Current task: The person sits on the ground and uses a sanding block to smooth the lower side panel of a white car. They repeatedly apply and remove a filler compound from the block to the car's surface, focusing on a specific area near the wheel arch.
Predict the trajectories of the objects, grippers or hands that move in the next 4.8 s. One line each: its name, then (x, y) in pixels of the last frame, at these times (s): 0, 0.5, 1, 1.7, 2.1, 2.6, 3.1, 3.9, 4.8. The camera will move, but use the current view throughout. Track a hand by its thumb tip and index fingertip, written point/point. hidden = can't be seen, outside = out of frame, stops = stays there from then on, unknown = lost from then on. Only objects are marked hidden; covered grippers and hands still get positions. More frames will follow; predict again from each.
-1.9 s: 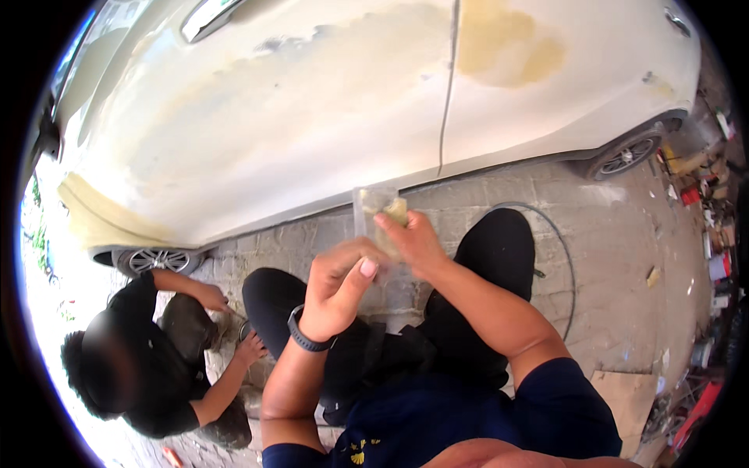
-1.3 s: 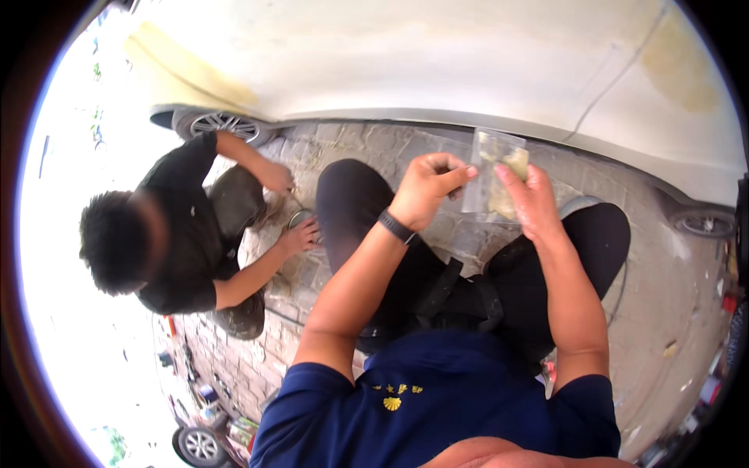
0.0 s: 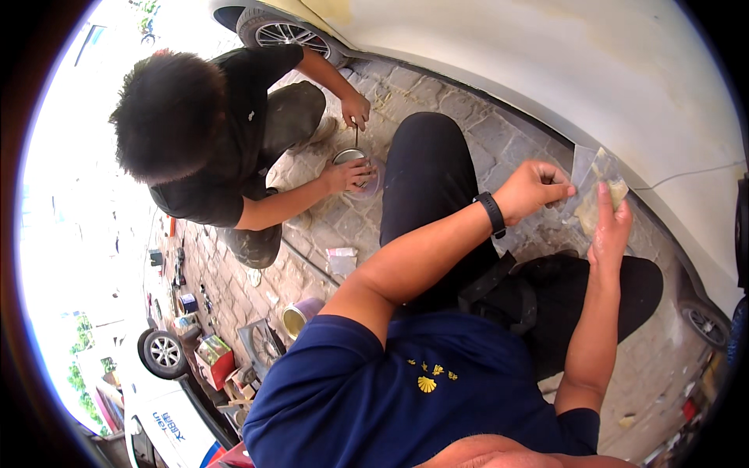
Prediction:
filler-stained putty spreaders: (597, 191) (590, 195) (605, 194) (606, 198) (607, 198) (582, 206) (600, 197) (562, 203) (598, 206)
thin gray scraper blade: hidden hidden (585, 184) (574, 163) (573, 183) (564, 184) (557, 184) hidden (542, 152)
left hand: (574, 192)/(567, 195) (569, 183)/(564, 185) (569, 185)/(565, 190) (551, 157)/(562, 170) (564, 183)/(567, 177) (567, 194)/(575, 172) (555, 183)/(560, 175) (551, 217)/(564, 205) (530, 132)/(541, 152)
right hand: (604, 184)/(598, 182) (597, 189)/(591, 181) (619, 191)/(614, 181) (617, 188)/(612, 180) (619, 188)/(617, 183) (591, 198)/(583, 179) (609, 186)/(611, 173) (562, 199)/(563, 192) (613, 193)/(612, 189)

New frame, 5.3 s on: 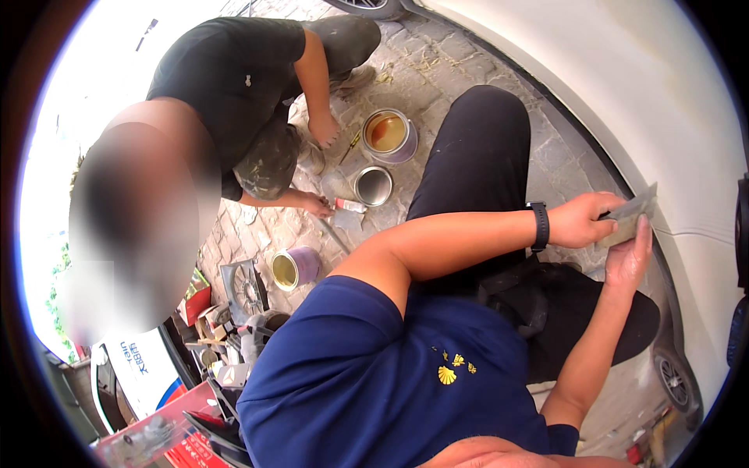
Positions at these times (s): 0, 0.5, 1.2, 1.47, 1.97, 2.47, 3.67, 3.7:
filler-stained putty spreaders: (627, 222) (650, 196) (615, 173) (628, 178) (643, 217) (658, 345) (632, 293) (637, 294)
purple can of body filler: (390, 136) (390, 136) (411, 146) stops
left hand: (616, 229)/(629, 212) (515, 164)/(511, 120) (430, 181)/(421, 177) (438, 168)/(442, 191) (625, 349)/(676, 298) (663, 236)/(666, 271) (643, 191)/(670, 258) (634, 170)/(673, 242)
right hand: (645, 219)/(639, 205) (670, 195)/(663, 178) (630, 174)/(625, 169) (643, 185)/(641, 183) (654, 237)/(655, 228) (656, 348)/(664, 320) (644, 304)/(642, 296) (647, 306)/(645, 299)

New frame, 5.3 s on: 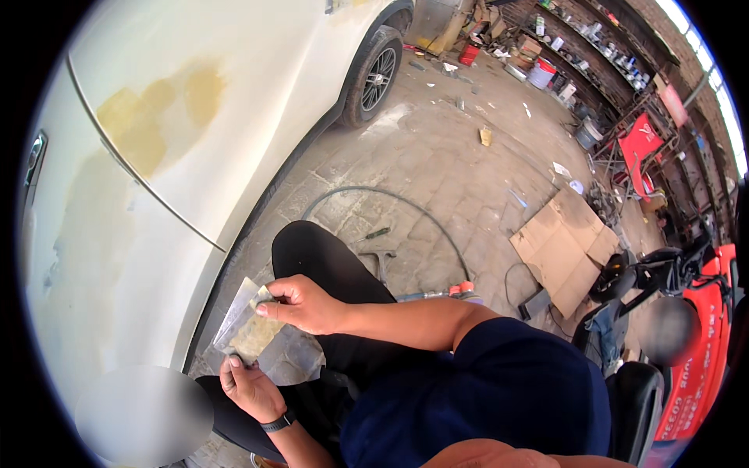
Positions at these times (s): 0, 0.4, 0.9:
filler-stained putty spreaders: (249, 325) (239, 288) (250, 337)
left hand: (230, 364)/(234, 358) (240, 361)/(252, 339) (228, 362)/(233, 332)
right hand: (260, 310)/(268, 317) (262, 284)/(255, 283) (271, 318)/(264, 332)

